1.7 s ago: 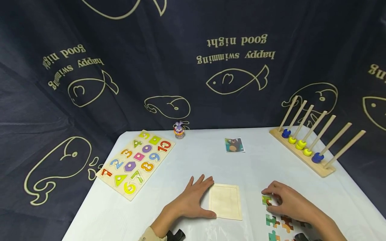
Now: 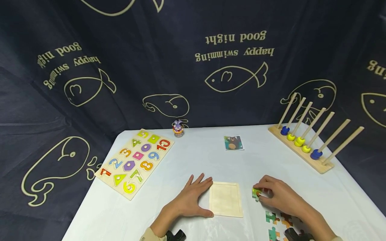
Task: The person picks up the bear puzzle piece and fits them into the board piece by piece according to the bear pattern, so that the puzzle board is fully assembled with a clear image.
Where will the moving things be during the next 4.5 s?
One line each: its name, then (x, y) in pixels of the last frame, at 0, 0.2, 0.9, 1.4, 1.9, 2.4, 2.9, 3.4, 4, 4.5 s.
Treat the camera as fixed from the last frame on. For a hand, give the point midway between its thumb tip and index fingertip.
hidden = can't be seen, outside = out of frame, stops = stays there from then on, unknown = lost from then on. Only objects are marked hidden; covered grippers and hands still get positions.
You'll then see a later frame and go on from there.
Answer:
lime green corner puzzle piece: (256, 193) (253, 192) (242, 192) (233, 192) (225, 192) (220, 190) (219, 190) (216, 189) stops
right hand: (257, 195) (255, 194) (242, 193) (233, 193) (225, 192) (221, 192) (223, 193) (221, 192) (224, 189) (245, 189)

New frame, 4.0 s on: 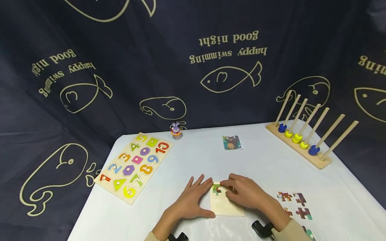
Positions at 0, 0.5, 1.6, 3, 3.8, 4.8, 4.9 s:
bear face puzzle piece: (285, 196) hidden (284, 196) (257, 189) (238, 188) (224, 188) (224, 188)
right hand: (224, 190) (245, 188) (285, 199) (258, 190) (239, 191) (225, 190) (225, 190)

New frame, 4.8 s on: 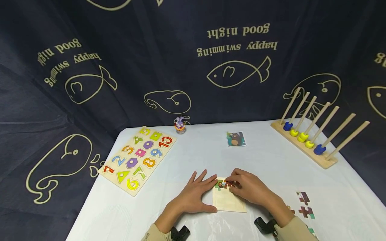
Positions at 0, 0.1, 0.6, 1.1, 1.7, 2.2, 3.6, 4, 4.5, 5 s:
right hand: (228, 186) (228, 186) (228, 185) (227, 185) (227, 185) (227, 184) (275, 181) (292, 187) (303, 195) (301, 199)

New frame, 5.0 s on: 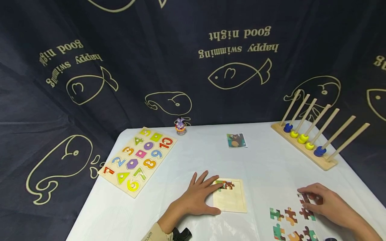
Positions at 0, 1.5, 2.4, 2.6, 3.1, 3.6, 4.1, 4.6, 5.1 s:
dark brown corner puzzle piece: (304, 197) (277, 191) (255, 188) (250, 187) (241, 185) (237, 185) stops
right hand: (302, 201) (273, 194) (251, 190) (247, 190) (238, 189) (234, 189) (235, 188) (235, 189) (244, 183)

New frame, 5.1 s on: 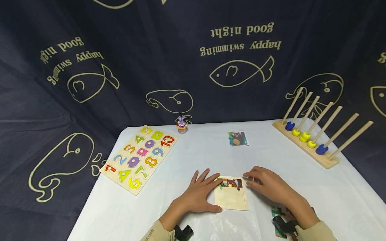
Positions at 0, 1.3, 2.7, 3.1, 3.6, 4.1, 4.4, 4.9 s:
teal and brown edge puzzle piece: (277, 212) (273, 206) (252, 196) (238, 194) (227, 192) (223, 191) stops
right hand: (246, 181) (271, 199) (255, 198) (241, 195) (229, 193) (225, 194) stops

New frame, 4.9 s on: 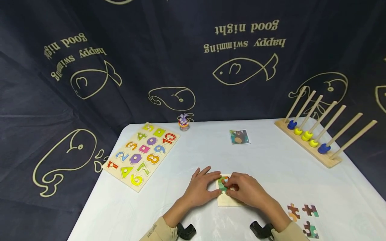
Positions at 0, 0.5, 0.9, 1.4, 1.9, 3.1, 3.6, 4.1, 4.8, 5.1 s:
right hand: (226, 191) (226, 192) (226, 193) (225, 190) (225, 190) (226, 190) (248, 182) (274, 187) (294, 210) (294, 211)

